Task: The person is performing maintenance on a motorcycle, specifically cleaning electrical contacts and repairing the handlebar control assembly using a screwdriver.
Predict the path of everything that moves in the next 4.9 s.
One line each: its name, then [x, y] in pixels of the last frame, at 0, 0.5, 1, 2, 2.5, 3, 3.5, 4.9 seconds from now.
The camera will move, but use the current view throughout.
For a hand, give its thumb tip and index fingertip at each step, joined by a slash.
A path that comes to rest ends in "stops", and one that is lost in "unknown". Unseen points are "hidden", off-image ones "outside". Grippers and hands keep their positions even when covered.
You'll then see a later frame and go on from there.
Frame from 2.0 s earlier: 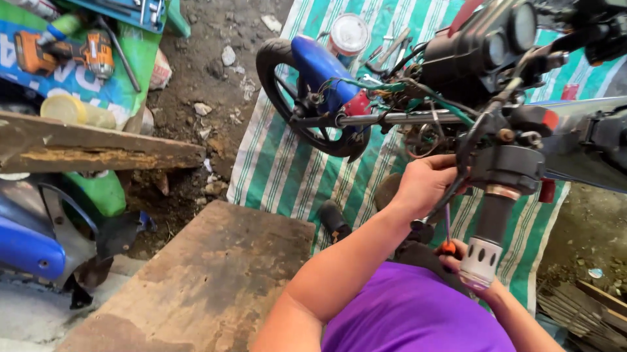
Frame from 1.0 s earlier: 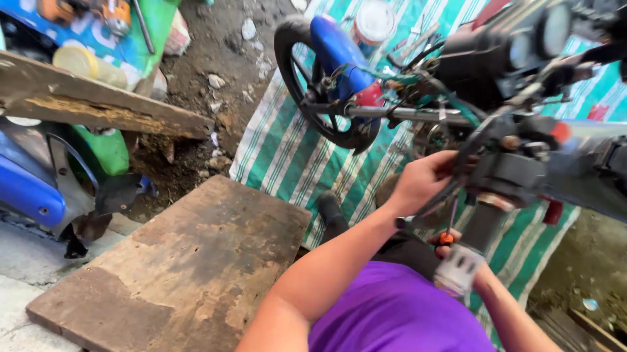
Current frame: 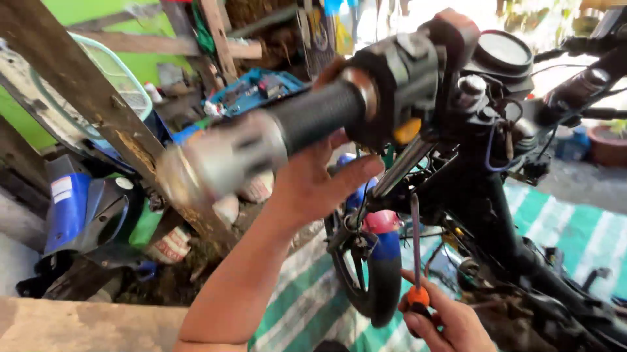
orange and black screwdriver: [417, 279] [413, 257] [404, 228] [418, 222] [426, 219] [428, 229] [419, 221] [421, 258]
motorcycle handlebar with grip and switch housing: [397, 86] [412, 103] [420, 101] [418, 103] [412, 97] [411, 100] [410, 94] [438, 108]
left hand: [377, 164]/[337, 69] [374, 122]/[366, 62] [389, 124]/[366, 58] [388, 124]/[362, 72] [398, 101]/[377, 50] [399, 104]/[377, 53] [397, 114]/[371, 49] [404, 164]/[422, 121]
right hand: [410, 313]/[403, 271] [403, 293]/[397, 259] [399, 271]/[394, 229] unknown

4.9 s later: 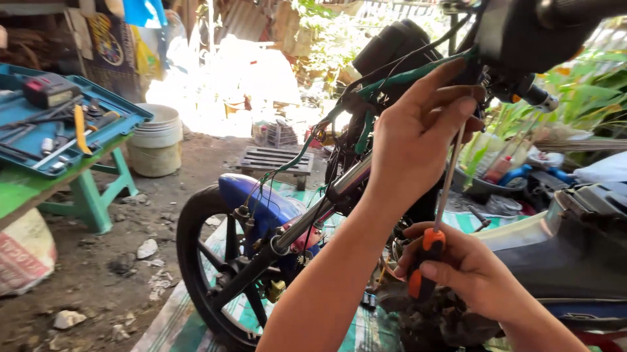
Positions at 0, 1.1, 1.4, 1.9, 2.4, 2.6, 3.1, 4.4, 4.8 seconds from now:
orange and black screwdriver: [438, 220] [416, 197] [401, 194] [387, 200] [357, 202] [373, 213] [364, 237] [369, 187] [355, 188]
motorcycle handlebar with grip and switch housing: [529, 34] [523, 30] [512, 27] outside outside outside [598, 13] [466, 26] [464, 27]
left hand: [469, 104]/[464, 66] [467, 74]/[450, 38] [459, 68]/[450, 46] outside outside outside [626, 63]/[535, 6] [428, 89]/[427, 72] [423, 73]/[429, 56]
right hand: [423, 265]/[405, 234] [410, 232]/[386, 211] [403, 235]/[376, 228] [391, 236]/[365, 227] [351, 233]/[335, 234] [373, 232]/[354, 237] [374, 223]/[347, 226] [359, 249]/[352, 217] [342, 261]/[336, 228]

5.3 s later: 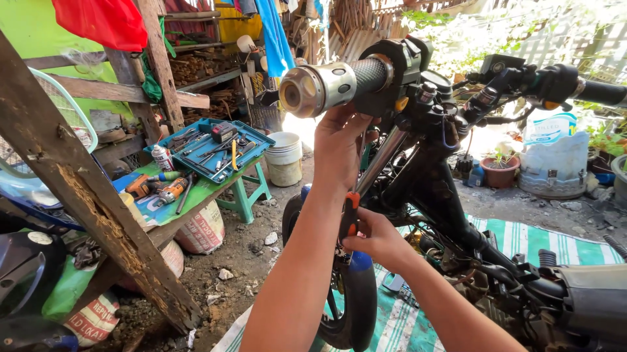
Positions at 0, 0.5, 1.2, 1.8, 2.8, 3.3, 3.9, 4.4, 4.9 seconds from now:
orange and black screwdriver: [354, 194] [370, 180] [371, 190] [370, 190] [377, 187] [379, 186] [378, 187] [380, 188] [389, 189]
motorcycle handlebar with grip and switch housing: [394, 75] [401, 72] [402, 72] [403, 73] [403, 70] [409, 71] [406, 74] stops
left hand: [369, 112]/[362, 100] [373, 126]/[367, 106] [373, 97]/[365, 87] [374, 95]/[369, 96] [372, 97]/[374, 95] stops
right hand: [337, 244]/[338, 223] [359, 191]/[351, 174] [371, 174]/[361, 167] [368, 177]/[364, 168] [370, 175]/[370, 172] [374, 175]/[374, 173] [377, 180]/[370, 179] [378, 179]/[373, 180] [377, 181]/[380, 178]

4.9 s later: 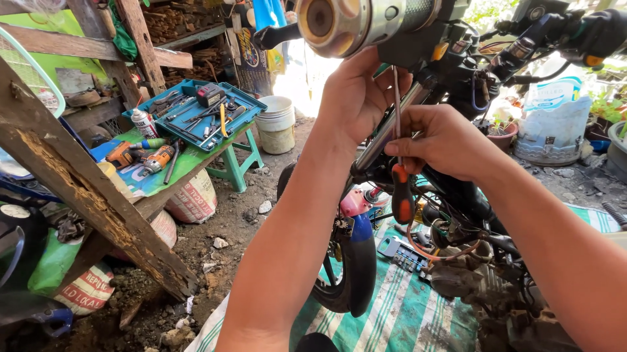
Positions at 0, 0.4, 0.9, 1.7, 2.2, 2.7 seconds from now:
orange and black screwdriver: [400, 156] [389, 158] [393, 159] [397, 164] [426, 168] [378, 159]
right hand: [386, 148]/[389, 144] [385, 148]/[379, 146] [386, 154]/[375, 141] [384, 150]/[384, 159] [413, 160]/[410, 165] [368, 139]/[374, 157]

